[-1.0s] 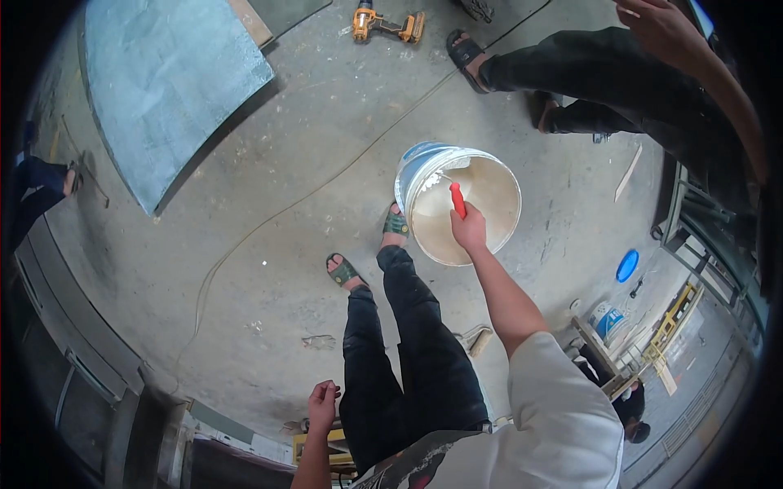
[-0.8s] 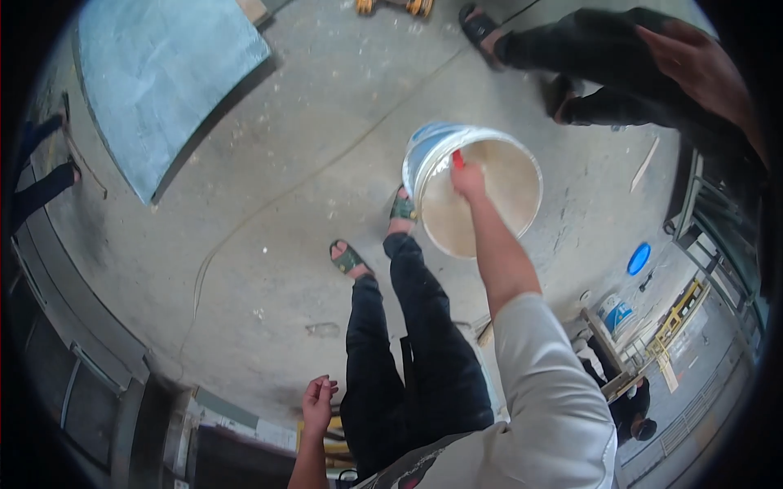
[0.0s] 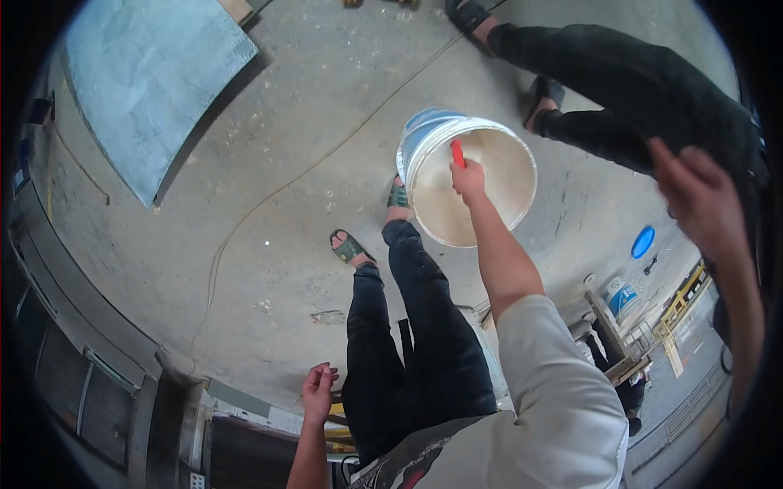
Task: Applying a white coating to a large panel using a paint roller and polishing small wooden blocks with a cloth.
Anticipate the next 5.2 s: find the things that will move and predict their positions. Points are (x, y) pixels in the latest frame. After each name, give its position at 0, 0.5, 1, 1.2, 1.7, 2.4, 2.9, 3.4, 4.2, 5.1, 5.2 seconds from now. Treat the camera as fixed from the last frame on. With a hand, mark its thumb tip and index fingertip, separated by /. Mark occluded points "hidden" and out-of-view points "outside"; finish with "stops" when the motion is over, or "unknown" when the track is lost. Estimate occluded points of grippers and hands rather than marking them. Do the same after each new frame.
small paint roller with red handle: (456, 149) (465, 152) (465, 171) (493, 203) (469, 263) (487, 326) (488, 353) (465, 332) (483, 350) (505, 363) (505, 360)
left hand: (326, 369)/(330, 366) (284, 360)/(286, 355) (242, 341)/(245, 340) (228, 321)/(234, 320) (187, 316)/(191, 315) (211, 358)/(208, 342) (207, 370)/(197, 346) (202, 394)/(190, 373) (185, 338)/(182, 318) (171, 327)/(162, 291) (167, 324)/(160, 289)
right hand: (454, 164)/(454, 169) (462, 159)/(459, 169) (460, 198)/(458, 201) (490, 231)/(484, 230) (461, 284)/(454, 294) (449, 358)/(451, 354) (453, 380)/(457, 377) (444, 361)/(454, 353) (452, 378)/(463, 370) (466, 383)/(471, 379) (465, 380)/(469, 376)

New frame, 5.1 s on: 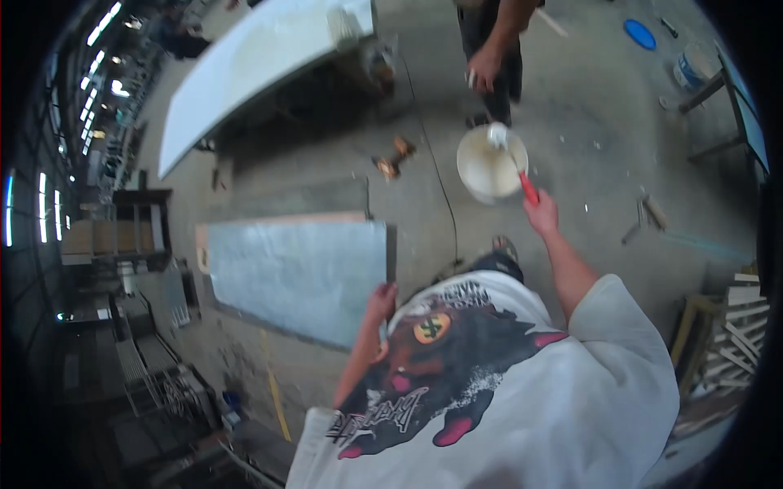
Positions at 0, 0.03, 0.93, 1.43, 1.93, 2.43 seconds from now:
small paint roller with red handle: (520, 172) (521, 172) (525, 165) (517, 150) (512, 145) (512, 144)
left hand: (398, 284)/(392, 284) (396, 284)/(391, 284) (393, 216)/(388, 207) (329, 292)/(327, 297) (331, 224)/(332, 224) (310, 186)/(309, 188)
right hand: (531, 200)/(538, 199) (530, 200)/(538, 200) (505, 185)/(507, 191) (503, 169)/(497, 171) (485, 166)/(487, 170) (498, 168)/(510, 173)

